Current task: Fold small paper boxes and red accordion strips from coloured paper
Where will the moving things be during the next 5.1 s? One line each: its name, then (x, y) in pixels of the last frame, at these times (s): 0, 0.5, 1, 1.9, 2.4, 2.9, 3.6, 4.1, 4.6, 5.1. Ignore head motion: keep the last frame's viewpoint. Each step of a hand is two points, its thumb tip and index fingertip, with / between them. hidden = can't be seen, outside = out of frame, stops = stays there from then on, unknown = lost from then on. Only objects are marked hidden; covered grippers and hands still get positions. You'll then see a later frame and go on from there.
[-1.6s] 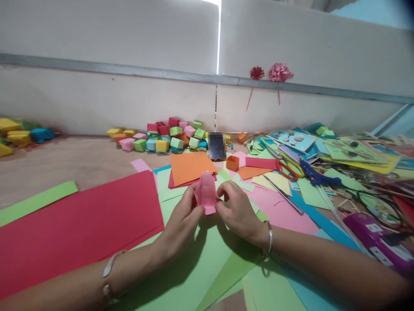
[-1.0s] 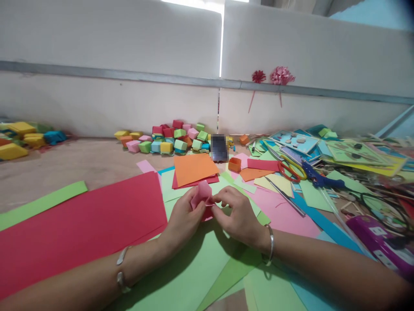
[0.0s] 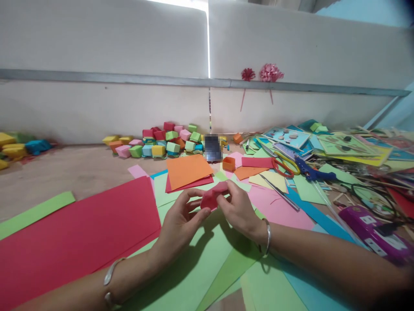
small pink paper box: (213, 196) (210, 203) (209, 207) (216, 214) (218, 213) (219, 214) (217, 209) stops
left hand: (210, 206)/(205, 199) (209, 203)/(210, 200) (207, 196)/(212, 196) (214, 211)/(214, 206) (214, 206)/(225, 210) (219, 214)/(230, 214) (212, 217)/(208, 218) (211, 216)/(206, 217) (219, 214)/(221, 198) (217, 215)/(220, 199)
right hand: (219, 194)/(213, 192) (214, 201)/(209, 198) (212, 200)/(208, 201) (220, 207)/(221, 208) (219, 209)/(222, 207) (222, 214)/(222, 207) (221, 209)/(221, 205) (218, 210)/(217, 206) (218, 199)/(221, 200) (217, 200)/(215, 203)

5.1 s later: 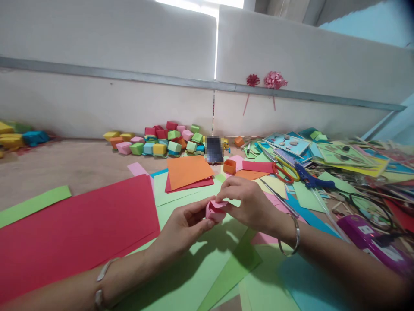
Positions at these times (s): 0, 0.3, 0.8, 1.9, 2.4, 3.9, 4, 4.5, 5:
small pink paper box: (215, 211) (213, 210) (215, 214) (217, 224) (215, 221) (228, 157) (228, 158) (220, 166) (221, 167)
left hand: (219, 218)/(221, 201) (217, 215)/(219, 200) (218, 224)/(218, 196) (217, 209)/(229, 224) (215, 208)/(228, 214) (208, 199)/(222, 206) (211, 203)/(222, 209) (217, 219)/(224, 213) (218, 223)/(225, 215)
right hand: (219, 202)/(216, 206) (226, 199)/(217, 210) (216, 208)/(224, 214) (224, 218)/(227, 222) (221, 214)/(225, 217) (231, 161)/(234, 165) (231, 161)/(233, 163) (220, 169)/(223, 168) (231, 159)/(226, 158)

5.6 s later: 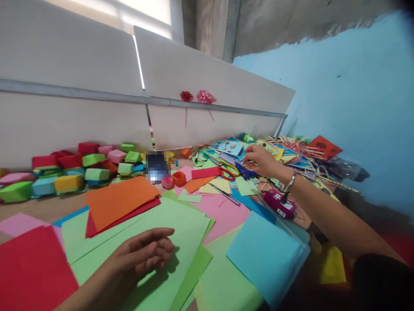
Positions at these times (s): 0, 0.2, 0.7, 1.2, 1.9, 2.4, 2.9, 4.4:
small red paper strip: (206, 173) (206, 173) (203, 173) (201, 159) (161, 236) hidden hidden (150, 227)
slim metal craft knife: (224, 194) (224, 194) (224, 194) (224, 194) (224, 194) (226, 174) (187, 200) (192, 220)
left hand: (164, 242)/(171, 232) (162, 240)/(171, 233) (163, 242)/(172, 233) (160, 227)/(159, 221) (157, 229)/(143, 217) unknown
right hand: (246, 164)/(243, 165) (240, 172)/(237, 172) (211, 178)/(211, 171) (202, 170)/(199, 167) (224, 203)/(222, 202) (232, 186)/(228, 187) (202, 194)/(200, 198) (207, 207)/(191, 221)

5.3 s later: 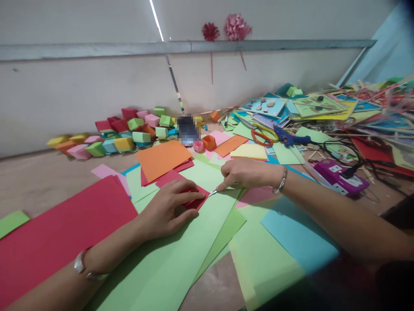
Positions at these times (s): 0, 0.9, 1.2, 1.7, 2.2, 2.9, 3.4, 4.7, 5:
small red paper strip: (184, 187) (185, 188) (185, 187) (202, 194) (201, 193) (202, 197) (201, 200) (200, 191) (195, 184)
slim metal craft knife: (219, 189) (209, 203) (210, 200) hidden hidden hidden hidden hidden hidden
left hand: (199, 208)/(206, 197) (200, 209)/(207, 199) (193, 201)/(208, 198) (193, 194)/(199, 184) (198, 205)/(200, 188) (199, 201)/(198, 190) (192, 196)/(192, 203) (192, 198)/(192, 194) (181, 201)/(189, 203)
right hand: (229, 182)/(217, 191) (215, 205)/(209, 205) (229, 186)/(212, 201) (221, 181)/(220, 184) (204, 217)/(202, 196) (209, 230)/(216, 217) (218, 214)/(222, 222) (212, 190)/(205, 187) (214, 183)/(198, 174)

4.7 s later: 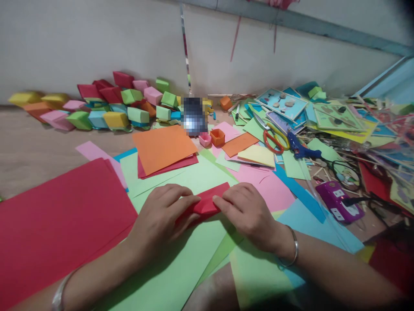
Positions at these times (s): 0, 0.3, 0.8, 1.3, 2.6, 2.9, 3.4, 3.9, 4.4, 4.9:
left hand: (199, 209)/(198, 202) (187, 211)/(195, 212) (188, 219)/(186, 227) (185, 217)/(184, 227) (193, 206)/(190, 212) (192, 203)/(194, 208) (190, 200)/(189, 211) (190, 199)/(185, 214) (189, 200)/(185, 209) (190, 200)/(186, 206)
right hand: (222, 204)/(214, 198) (226, 201)/(211, 189) (228, 199)/(230, 208) (223, 205)/(227, 205) (225, 200)/(223, 201) (227, 196)/(228, 202) (232, 192)/(228, 198) (232, 192)/(228, 198) (235, 194)/(234, 204) (232, 199)/(232, 200)

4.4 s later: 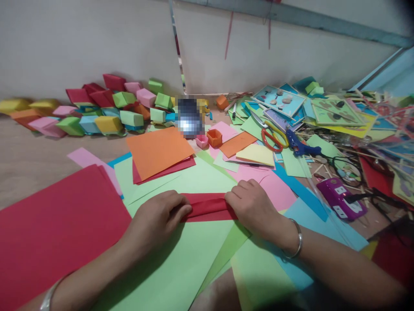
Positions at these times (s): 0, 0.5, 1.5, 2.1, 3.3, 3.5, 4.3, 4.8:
left hand: (187, 204)/(183, 214) (188, 204)/(184, 210) (188, 202)/(187, 211) (190, 210)/(194, 215) (178, 231)/(181, 215) (164, 227)/(161, 228) (184, 204)/(189, 210) (198, 212)/(201, 203)
right hand: (234, 195)/(234, 206) (231, 200)/(232, 202) (228, 203)/(229, 213) (226, 218)/(220, 211) (243, 227)/(237, 221) (244, 228)/(237, 221) (241, 206)/(237, 214) (240, 203)/(236, 205)

